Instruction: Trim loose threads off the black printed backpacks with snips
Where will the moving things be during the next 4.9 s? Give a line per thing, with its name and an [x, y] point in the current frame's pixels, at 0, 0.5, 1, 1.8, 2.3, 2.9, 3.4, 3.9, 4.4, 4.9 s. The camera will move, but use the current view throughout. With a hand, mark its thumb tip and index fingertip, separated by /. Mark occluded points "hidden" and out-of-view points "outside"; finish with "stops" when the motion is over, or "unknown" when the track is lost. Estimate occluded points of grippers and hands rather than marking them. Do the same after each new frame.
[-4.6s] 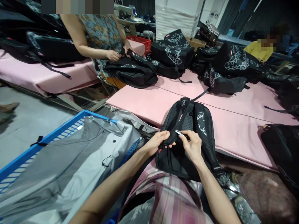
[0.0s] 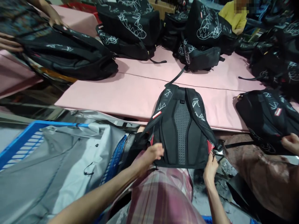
thread snips: [214, 154] [204, 150] [209, 148] hidden hidden hidden hidden hidden hidden hidden
black printed backpack: [181, 128] [173, 124] [170, 126] [168, 126] [167, 126] [169, 127] [169, 124] stops
left hand: [166, 148]/[164, 146] [155, 129]/[162, 133] [155, 135]/[152, 134] [172, 89]/[173, 91] [173, 95]/[171, 95] [172, 106]/[178, 104] [171, 102]/[174, 103] [168, 101]/[170, 98] [169, 100]/[170, 97] [165, 103]/[164, 105]
right hand: [211, 153]/[207, 151] [201, 150]/[198, 147] [201, 143]/[198, 139] [181, 94]/[184, 98] [182, 106]/[180, 109] [183, 111]/[180, 114] [184, 97]/[180, 95] [176, 101]/[175, 99] [175, 101]/[175, 101] [178, 101]/[177, 98]

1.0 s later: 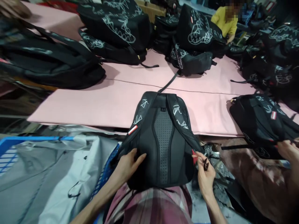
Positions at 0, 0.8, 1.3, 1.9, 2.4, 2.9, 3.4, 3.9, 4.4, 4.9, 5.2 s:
black printed backpack: [163, 140] [161, 139] [159, 140] [162, 140] [161, 137] [159, 137] [159, 138] [159, 140] [161, 134] [156, 140] [154, 142]
left hand: [145, 153]/[143, 150] [163, 98]/[165, 100] [165, 104]/[163, 104] [165, 116]/[170, 113] [164, 111]/[166, 112] [160, 111]/[162, 107] [161, 110]/[162, 106] [156, 115]/[155, 117] [158, 145]/[168, 144] [161, 136]/[160, 140] [158, 121]/[161, 120]
right hand: [196, 158]/[193, 153] [174, 103]/[177, 107] [175, 117]/[172, 121] [176, 121]/[173, 124] [177, 106]/[173, 104] [168, 110]/[168, 108] [168, 110]/[168, 110] [171, 111]/[169, 108] [181, 131]/[178, 129] [171, 125]/[170, 124] [173, 113]/[172, 111]

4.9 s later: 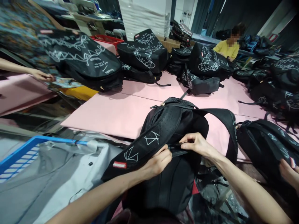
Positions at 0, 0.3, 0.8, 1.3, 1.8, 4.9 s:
black printed backpack: [166, 159] [163, 159] [163, 163] [161, 163] [161, 158] [154, 64]
left hand: [171, 156]/[170, 159] [169, 140]/[171, 139] [175, 139]/[175, 139] [168, 130]/[166, 133] [159, 126]/[165, 124] unknown
right hand: [180, 146]/[179, 144] [183, 133]/[182, 131] [181, 133]/[180, 132] [174, 139]/[174, 139] [179, 127]/[178, 124] [187, 82]/[183, 85]

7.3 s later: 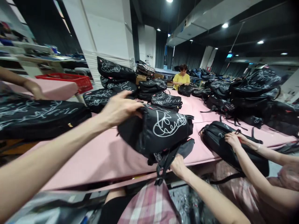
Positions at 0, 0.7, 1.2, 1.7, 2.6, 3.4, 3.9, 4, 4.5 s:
thread snips: hidden [173, 164] [164, 164] [146, 192] [165, 157] [153, 152] [153, 152] [152, 152] [160, 151]
black printed backpack: [156, 129] [136, 164] [121, 198] [123, 194] [125, 197] [122, 193] stops
black printed backpack: [178, 151] [164, 130] stops
right hand: [167, 163]/[163, 162] [170, 163]/[168, 160] [164, 163]/[162, 163] [146, 188]/[143, 189] [165, 156]/[164, 153] [154, 152]/[154, 151] [154, 152]/[154, 151] [153, 152]/[154, 152] [158, 151]/[159, 150]

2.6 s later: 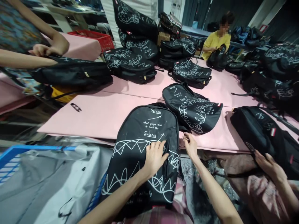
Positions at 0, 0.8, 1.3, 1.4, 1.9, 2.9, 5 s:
thread snips: [186, 138] [175, 131] [175, 131] [174, 130] [181, 130] [186, 131] hidden
black printed backpack: [145, 159] [141, 155] [141, 155] [141, 155] [141, 155] [142, 157] [153, 154]
left hand: [165, 152]/[165, 142] [163, 155]/[167, 146] [162, 155]/[166, 147] [163, 155]/[166, 147] [158, 153]/[161, 149] [156, 150]/[157, 148] [145, 101]/[150, 99]
right hand: [186, 137]/[184, 133] [176, 131]/[176, 130] [176, 132]/[176, 130] [176, 132]/[175, 131] [180, 130]/[180, 128] [187, 134]/[185, 128] [185, 131]/[185, 127]

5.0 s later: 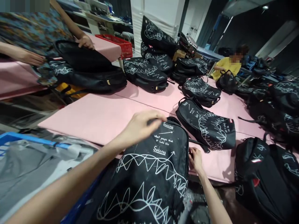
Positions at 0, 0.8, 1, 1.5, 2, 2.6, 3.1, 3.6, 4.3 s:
black printed backpack: [149, 174] [144, 195] [141, 192] [143, 194] [146, 186] [145, 190] [138, 194] [148, 187] [148, 190]
left hand: [159, 121]/[163, 118] outside outside [116, 185]/[122, 179] [97, 200]/[101, 206] [151, 174]/[146, 175] [137, 179]/[131, 182] [137, 168]/[142, 164] [144, 160]/[148, 153]
right hand: [189, 153]/[189, 148] [178, 192]/[178, 182] [158, 210]/[155, 202] [165, 209]/[162, 201] [166, 209]/[163, 201] [175, 187]/[169, 185] [155, 162]/[158, 161] [160, 160]/[162, 159] [194, 174]/[193, 169]

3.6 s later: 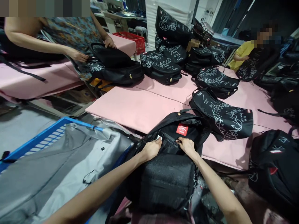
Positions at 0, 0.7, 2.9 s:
left hand: [158, 146]/[161, 144] [166, 136]/[169, 133] unknown
right hand: [176, 142]/[177, 143] [208, 156]/[206, 152] [145, 203]/[141, 207]

